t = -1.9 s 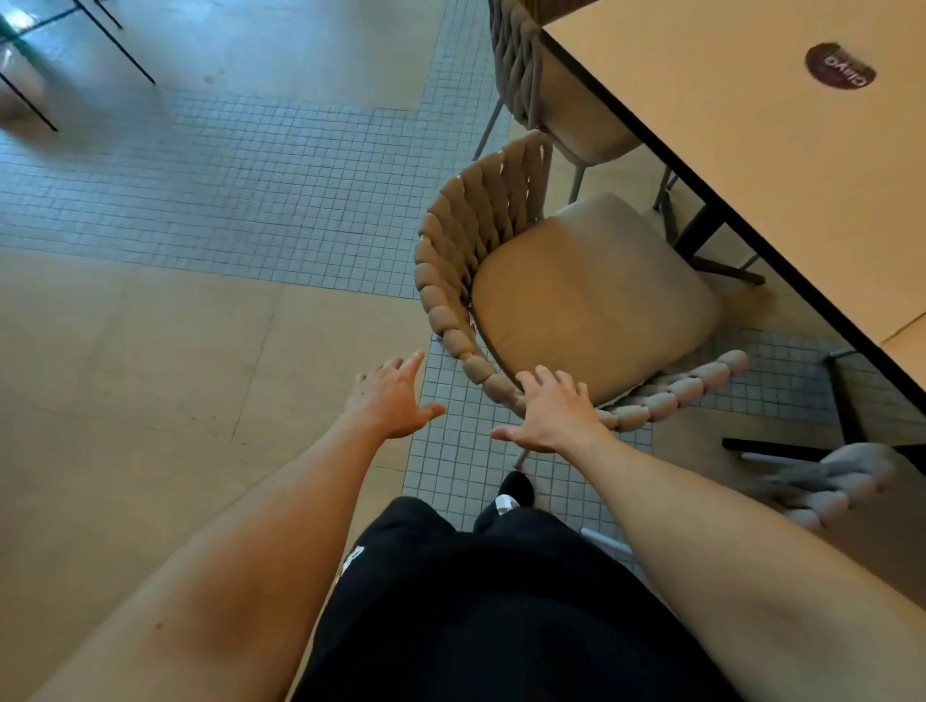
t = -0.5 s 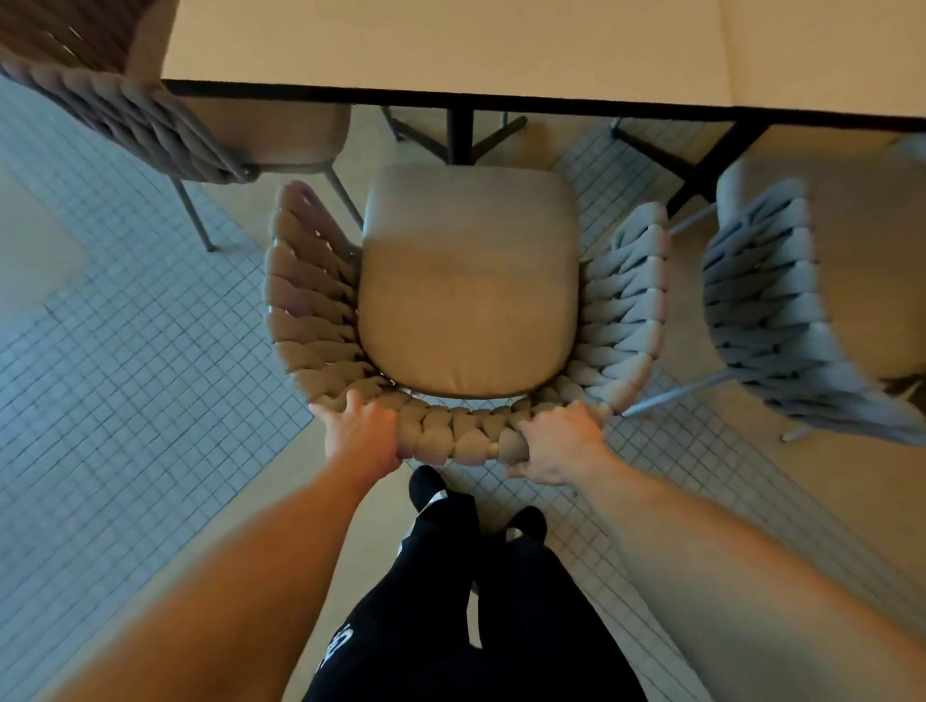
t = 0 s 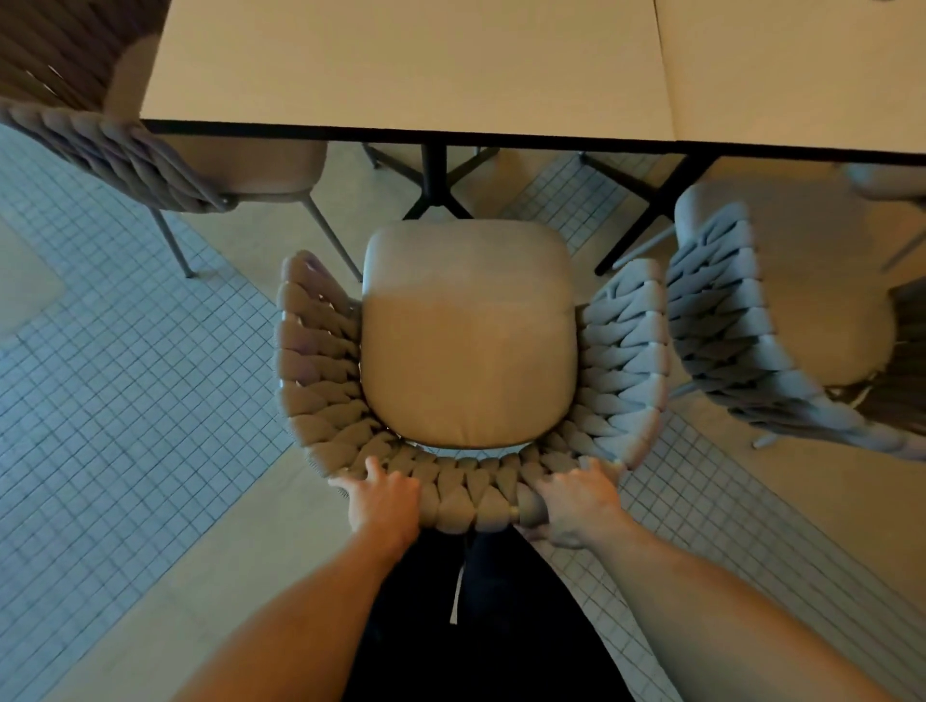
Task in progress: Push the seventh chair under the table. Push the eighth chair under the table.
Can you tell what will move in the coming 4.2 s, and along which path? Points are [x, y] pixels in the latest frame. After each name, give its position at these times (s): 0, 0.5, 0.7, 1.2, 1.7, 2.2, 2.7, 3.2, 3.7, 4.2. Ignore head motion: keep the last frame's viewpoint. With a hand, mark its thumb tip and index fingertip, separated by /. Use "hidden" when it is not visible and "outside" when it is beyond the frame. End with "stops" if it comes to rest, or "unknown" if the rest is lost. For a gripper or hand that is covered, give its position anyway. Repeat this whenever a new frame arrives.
woven beige armchair: [469, 365] [492, 311] [492, 300] [488, 291] [484, 290] [485, 292] [484, 271] stops
left hand: [400, 512]/[401, 496] [434, 437]/[427, 417] [443, 424]/[430, 402] [444, 411]/[431, 392] [434, 405]/[427, 389] [465, 400]/[438, 371] [441, 368]/[426, 346] [355, 377]/[322, 354] [164, 393]/[132, 372] [4, 381]/outside
right hand: [519, 534]/[544, 497] [543, 449]/[560, 420] [544, 432]/[561, 403] [542, 419]/[561, 392] [533, 416]/[552, 389] [539, 411]/[552, 372] [519, 374]/[527, 327] [425, 377]/[426, 323] [240, 376]/[256, 316] [78, 362]/[108, 302]

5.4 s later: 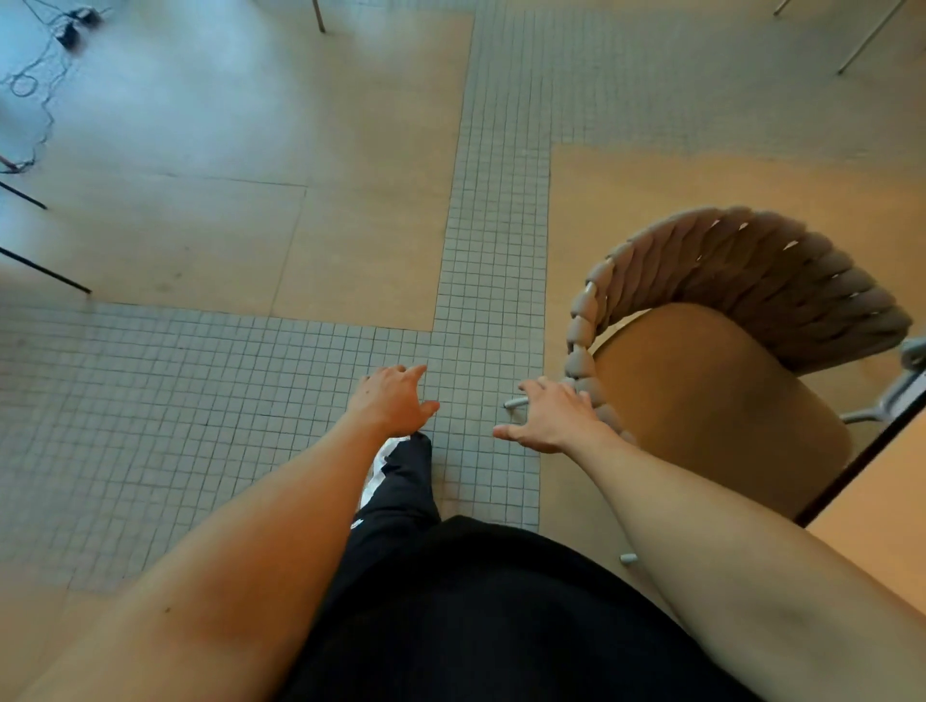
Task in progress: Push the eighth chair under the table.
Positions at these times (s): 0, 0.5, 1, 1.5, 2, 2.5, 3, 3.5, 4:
woven beige armchair: [716, 369] [716, 369] [716, 369] [716, 369] [716, 369] [716, 369] [697, 373] [694, 407] [684, 424]
left hand: [440, 400]/[422, 361] [406, 264]/[398, 235] [464, 193]/[467, 168] [596, 159]/[610, 139] [659, 179]/[707, 179] [651, 208]/[703, 241] [666, 225]/[674, 237] [682, 250]/[680, 253] [674, 259]/[672, 266]
right hand: [490, 426]/[521, 384] [449, 296]/[495, 279] [497, 225]/[543, 227] [608, 193]/[651, 216] [648, 206]/[683, 254] [629, 231]/[636, 288] [615, 259]/[622, 284] [617, 283]/[623, 308] [608, 296]/[614, 319]

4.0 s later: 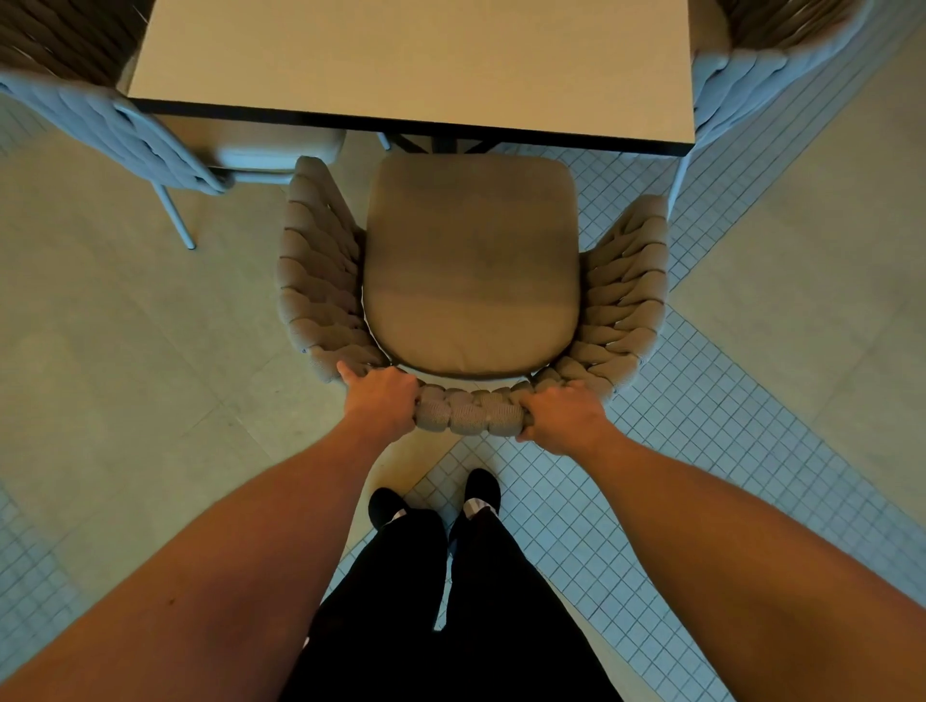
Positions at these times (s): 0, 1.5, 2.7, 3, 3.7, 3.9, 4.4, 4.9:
woven beige armchair: [472, 290] outside stops
left hand: [401, 413]/[407, 409] [331, 406]/[302, 366] outside outside outside outside outside outside
right hand: [516, 432]/[520, 406] [395, 402]/[409, 333] outside/[14, 303] outside outside outside outside outside

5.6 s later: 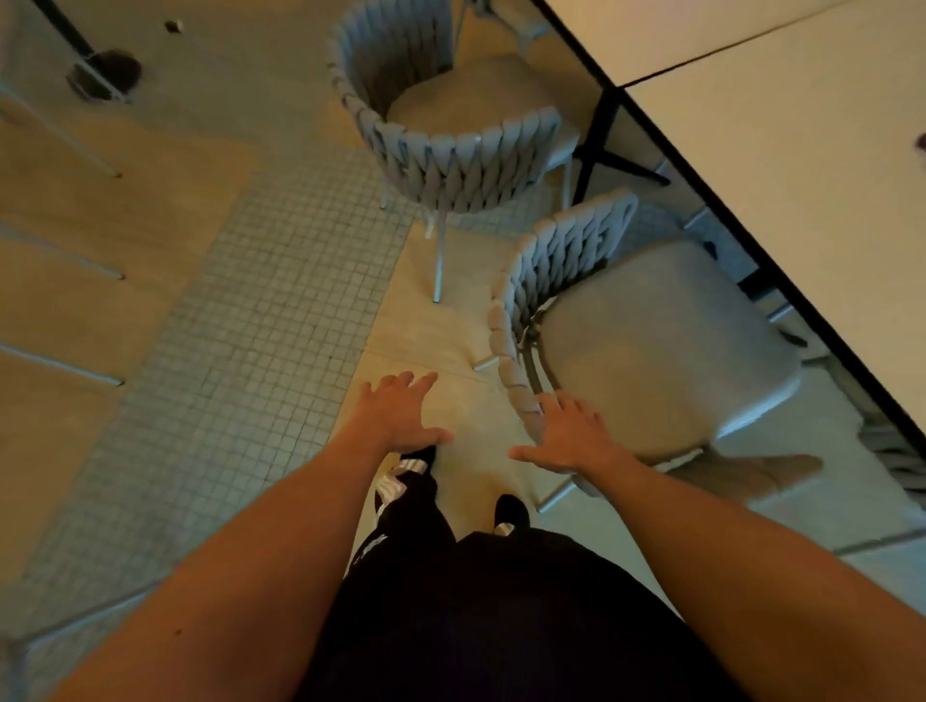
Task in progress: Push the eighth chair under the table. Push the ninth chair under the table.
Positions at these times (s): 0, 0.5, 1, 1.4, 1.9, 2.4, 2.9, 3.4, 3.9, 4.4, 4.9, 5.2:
woven beige armchair: [644, 352] [644, 352] [627, 361] [632, 358] [642, 362] [642, 364] [656, 342] stops
left hand: [452, 434]/[432, 369] [474, 377]/[501, 317] [499, 372]/[528, 348] [511, 354]/[523, 355] [519, 363]/[529, 363] [520, 369]/[539, 353] [531, 341]/[548, 316] [512, 310]/[518, 283] [445, 276]/[438, 247] [359, 242]/[339, 212] [306, 194]/[288, 171] [301, 153]/[284, 131]
right hand: [509, 451]/[539, 396] [520, 401]/[576, 384] [542, 441]/[571, 440] [555, 443]/[565, 436] [569, 449]/[577, 442] [560, 456]/[580, 440] [557, 411]/[596, 397] [546, 361]/[582, 339] [493, 316]/[518, 280] [411, 262]/[431, 228] [354, 209]/[378, 181] [344, 168]/[365, 143]

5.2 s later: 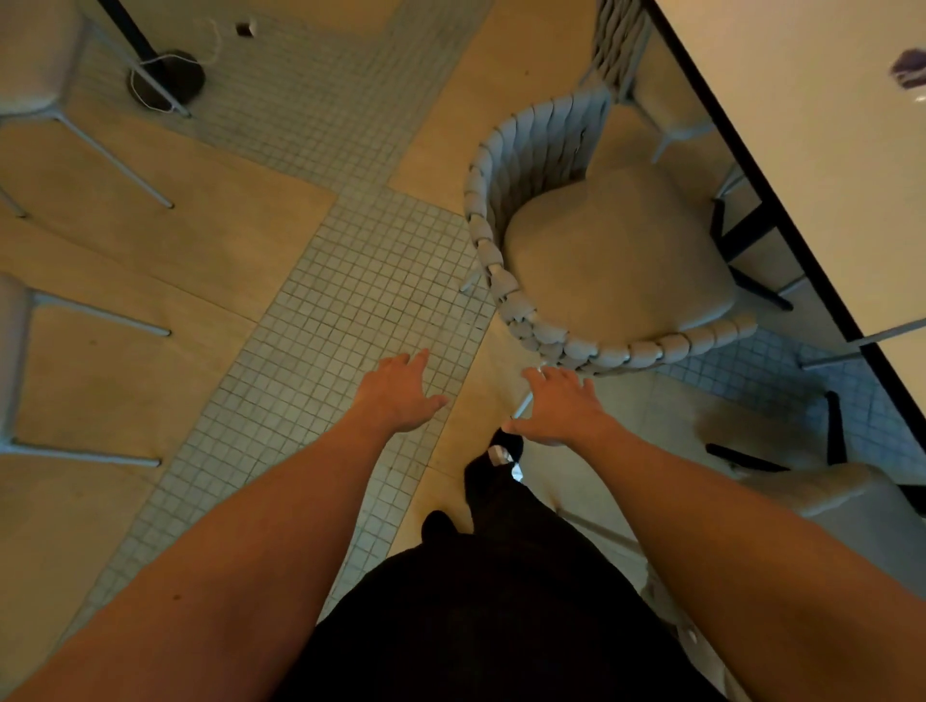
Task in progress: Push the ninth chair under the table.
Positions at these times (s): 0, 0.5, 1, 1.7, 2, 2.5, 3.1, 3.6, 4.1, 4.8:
woven beige armchair: [605, 249] [605, 249] [605, 249] [586, 261] [574, 272] [549, 298] [583, 304] [635, 303] [666, 293] [662, 294]
left hand: [448, 395]/[423, 343] [463, 302]/[440, 252] [467, 259]/[487, 204] [472, 226]/[481, 231] [463, 226]/[467, 238] [426, 260]/[429, 274] [472, 269]/[473, 280] [537, 269]/[535, 281] [580, 251]/[579, 265] [571, 255]/[578, 270]
right hand: [503, 424]/[524, 370] [509, 327]/[539, 283] [500, 294]/[545, 274] [498, 300]/[532, 308] [482, 312]/[515, 320] [444, 351]/[478, 358] [495, 360]/[526, 365] [564, 360]/[591, 365] [608, 345]/[632, 349] [603, 348]/[626, 354]

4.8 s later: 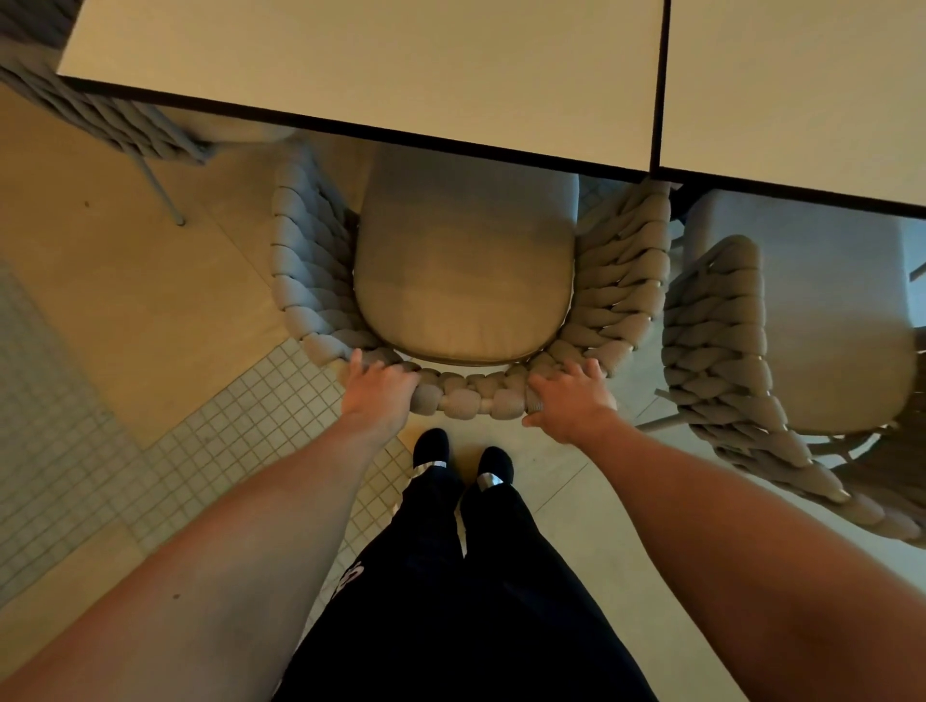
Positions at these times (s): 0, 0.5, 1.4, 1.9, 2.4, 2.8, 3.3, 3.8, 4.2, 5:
woven beige armchair: [464, 272] [463, 278] [480, 220] [480, 220] [480, 220] [480, 220] hidden hidden hidden hidden
left hand: [395, 391]/[415, 385] [415, 414]/[406, 383] [278, 437]/[236, 401] [65, 425]/[29, 400] outside outside outside outside outside outside
right hand: [520, 415]/[532, 383] [512, 427]/[523, 381] [368, 437]/[372, 377] [155, 421]/[164, 352] [13, 401]/[34, 336] outside outside outside outside outside

